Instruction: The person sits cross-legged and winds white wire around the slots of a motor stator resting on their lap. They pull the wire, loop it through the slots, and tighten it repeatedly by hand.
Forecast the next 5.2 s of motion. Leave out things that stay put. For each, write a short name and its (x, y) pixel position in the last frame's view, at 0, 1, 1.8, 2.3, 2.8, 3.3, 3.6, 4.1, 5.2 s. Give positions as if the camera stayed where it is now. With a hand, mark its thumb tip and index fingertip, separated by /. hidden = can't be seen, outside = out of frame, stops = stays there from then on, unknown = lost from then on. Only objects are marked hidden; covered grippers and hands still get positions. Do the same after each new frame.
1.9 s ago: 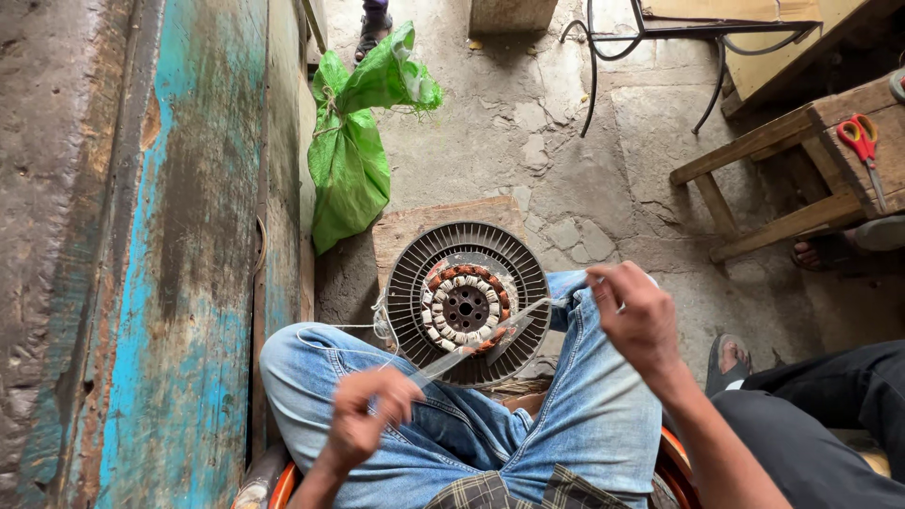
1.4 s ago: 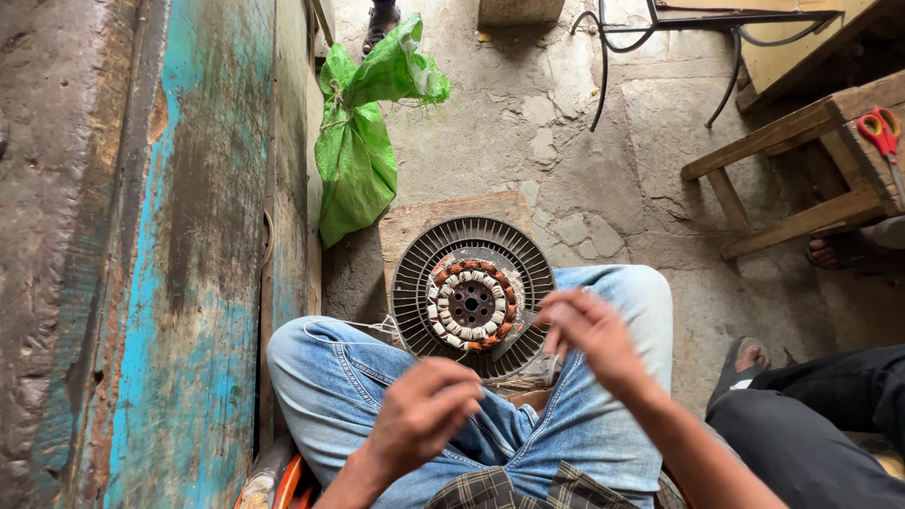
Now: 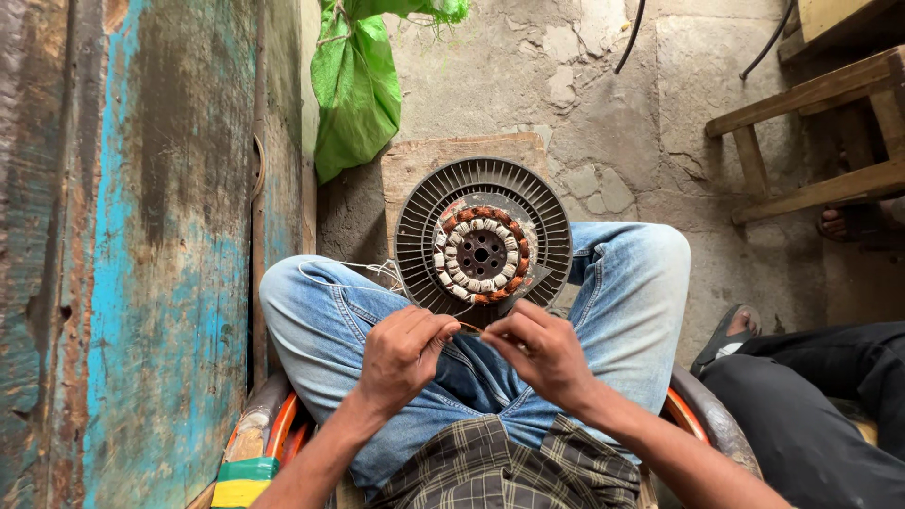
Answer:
white winding string: (371, 267) (461, 305) (463, 303) (463, 303) (467, 301) (471, 303) (471, 302) (474, 298) (388, 261)
left hand: (458, 328)/(456, 325) (452, 319)/(448, 309) (456, 320)/(446, 319) (455, 318)/(445, 315) (457, 311)/(453, 298) (480, 337)/(484, 328) (477, 328)/(484, 325) (464, 309)/(462, 308) (475, 307)/(487, 293)
right hand: (485, 339)/(495, 333) (510, 304)/(520, 303) (510, 305)/(521, 307) (516, 298)/(524, 303) (520, 287)/(527, 289) (496, 334)/(508, 334) (512, 324)/(521, 324) (519, 291)/(531, 292) (495, 283)/(501, 274)

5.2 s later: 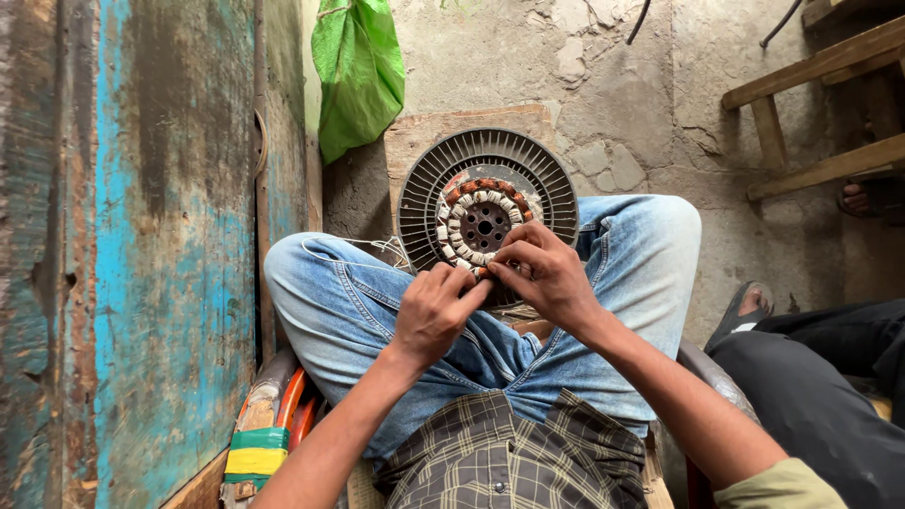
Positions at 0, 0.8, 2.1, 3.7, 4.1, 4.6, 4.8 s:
white winding string: (385, 246) (453, 331) (569, 271) (570, 269) (497, 285) (570, 272) (510, 276)
left hand: (473, 293)/(485, 278) (499, 354)/(501, 347) (454, 288)/(463, 296) (465, 296)/(467, 301) stops
right hand: (492, 269)/(498, 259) (467, 424)/(449, 402) (852, 183)/(839, 183) (817, 182)/(809, 178) (515, 305)/(529, 293) (718, 222)/(730, 204) (532, 280)/(543, 258)

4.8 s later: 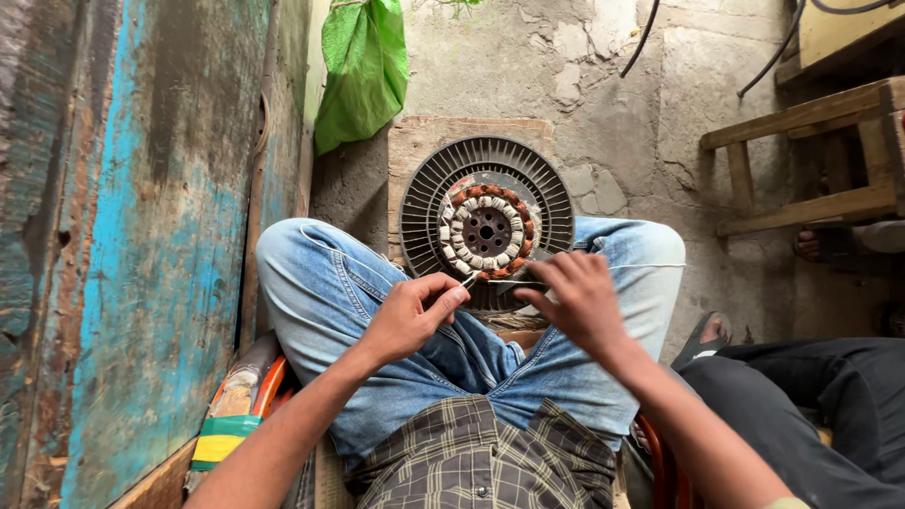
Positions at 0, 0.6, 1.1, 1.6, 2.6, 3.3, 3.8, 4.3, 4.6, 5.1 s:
white winding string: (509, 281) (564, 273) (489, 292) (546, 352) (558, 353) (477, 271) (551, 329) (494, 251) (499, 284) (502, 305)
left hand: (463, 293)/(465, 300) (460, 291)/(462, 294) (448, 272)/(457, 277) (461, 290)/(462, 292) (465, 290)/(476, 281) (442, 260)/(445, 235) (459, 287)/(473, 267) (465, 287)/(482, 260) stops
right hand: (529, 287)/(542, 267) (733, 256)/(736, 228) (520, 317)/(511, 307) (644, 406)/(650, 384) (574, 312)/(576, 303) (491, 282)/(480, 275) (487, 258)/(489, 248) (495, 266)/(510, 258) (501, 301)/(512, 291) (491, 340)/(509, 323)

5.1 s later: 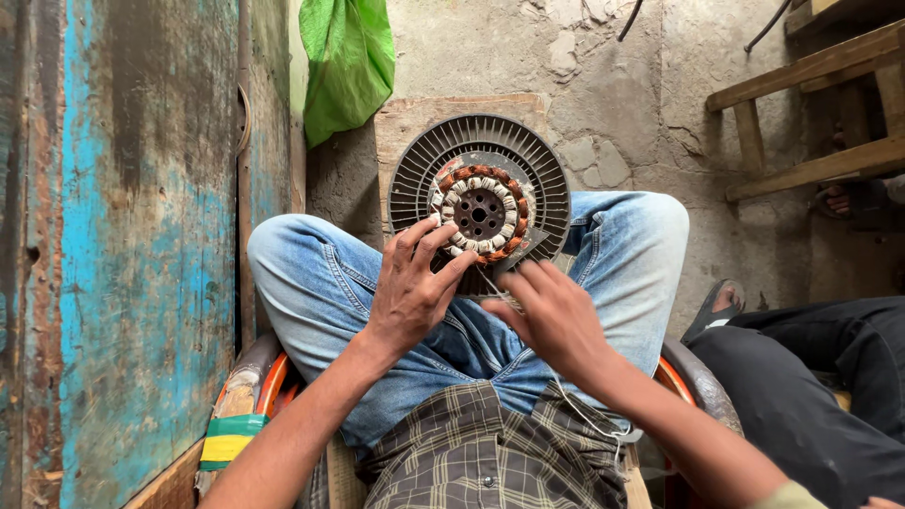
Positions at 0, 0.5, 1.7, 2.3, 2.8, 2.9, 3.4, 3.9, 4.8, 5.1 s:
white winding string: (495, 290) (474, 297) (471, 295) (518, 341) (486, 353) (486, 292) (586, 295) (415, 220) (469, 287) (427, 224)
left hand: (456, 277)/(473, 252) (462, 276)/(471, 257) (462, 277)/(471, 267) (478, 378)/(486, 360) (459, 358)/(464, 369) (384, 291)/(406, 302) (442, 335)/(444, 309) (388, 276)/(358, 224) (454, 346)/(466, 323) (268, 236)/(261, 219)
right hand: (485, 326)/(503, 307) (474, 352)/(480, 341) (451, 354)/(468, 365) (605, 295)/(587, 305) (526, 352)/(521, 345) (588, 301)/(580, 293) (467, 322)/(479, 314) (563, 265)/(553, 261) (505, 335)/(506, 327) (597, 238)/(596, 229)

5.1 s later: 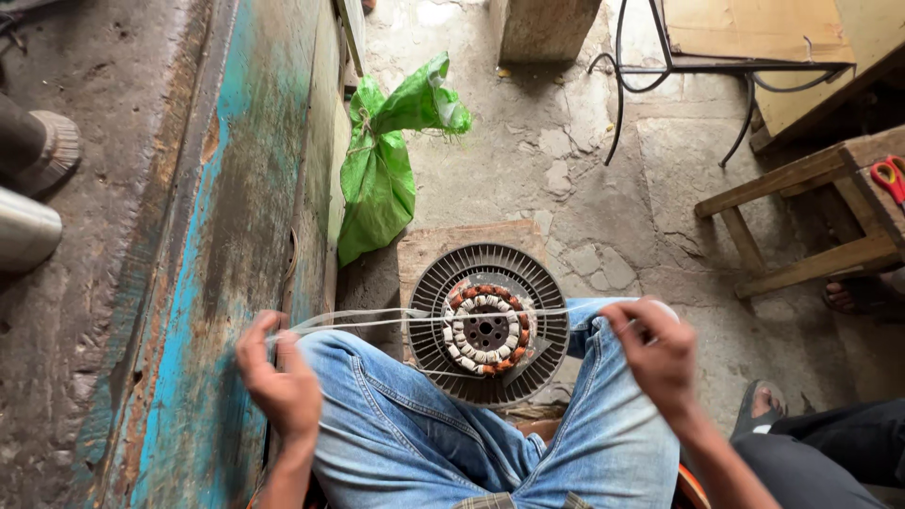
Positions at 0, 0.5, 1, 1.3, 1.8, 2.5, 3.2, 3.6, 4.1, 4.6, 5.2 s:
white winding string: (438, 318) (452, 325) (484, 378) (428, 330) (476, 364) (557, 418) (492, 442) (488, 441) (486, 434) (480, 415) (465, 365)
left hand: (304, 336)/(298, 321) (319, 344)/(330, 332) (421, 394)/(443, 391) (402, 358)/(373, 325) (413, 377)/(429, 376) outside (486, 430)/(485, 414) (470, 416)/(476, 409) (463, 392)/(477, 397) (473, 389)/(473, 391) (459, 380)/(458, 373)
right hand: (591, 323)/(588, 315) (589, 337)/(587, 331) (539, 386)/(537, 377) (534, 376)/(529, 374) (562, 358)/(562, 351) (598, 331)/(592, 318) (499, 424)/(492, 414) (499, 412)/(500, 402) (502, 401)/(510, 390) (501, 386)/(510, 379) (523, 357)/(531, 354)

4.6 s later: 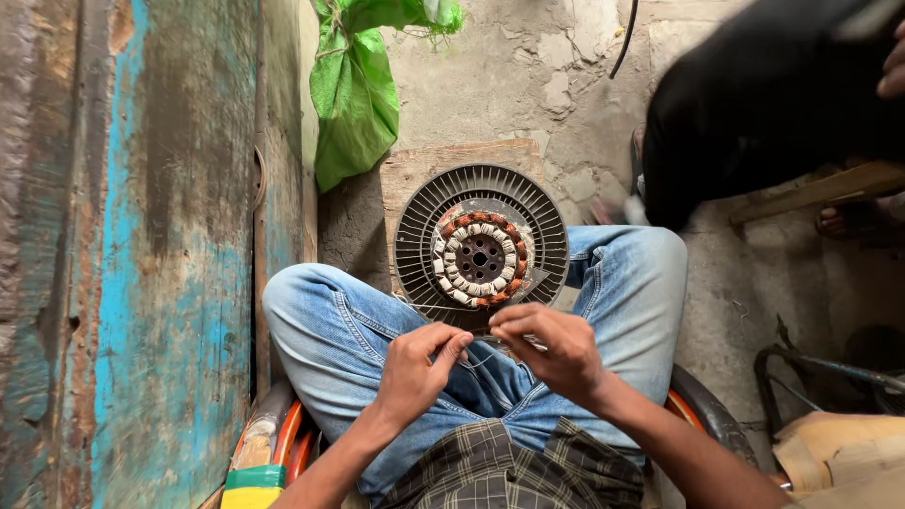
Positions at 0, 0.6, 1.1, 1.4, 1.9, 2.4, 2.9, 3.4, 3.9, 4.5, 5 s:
white winding string: (474, 362) (458, 310) (456, 309) (455, 308) (463, 343) (464, 309) (469, 310) (466, 308) (481, 308) (487, 347) (467, 358)
left hand: (467, 336)/(466, 337) (452, 326)/(451, 319) (452, 328)/(451, 320) (453, 328)/(450, 322) (453, 329)/(452, 324) (454, 322)/(453, 301) (452, 330)/(463, 316) (441, 317)/(451, 303) (468, 336)/(480, 324) (488, 405)/(497, 396) (479, 373)/(490, 371)
right hand: (496, 332)/(505, 326) (520, 303)/(528, 300) (516, 300)/(527, 301) (517, 297)/(529, 297) (519, 294)/(524, 292) (521, 289)/(524, 285) (521, 305)/(524, 301) (497, 287)/(495, 281) (492, 294)/(495, 279) (504, 364)/(491, 345) (491, 360)/(485, 345)

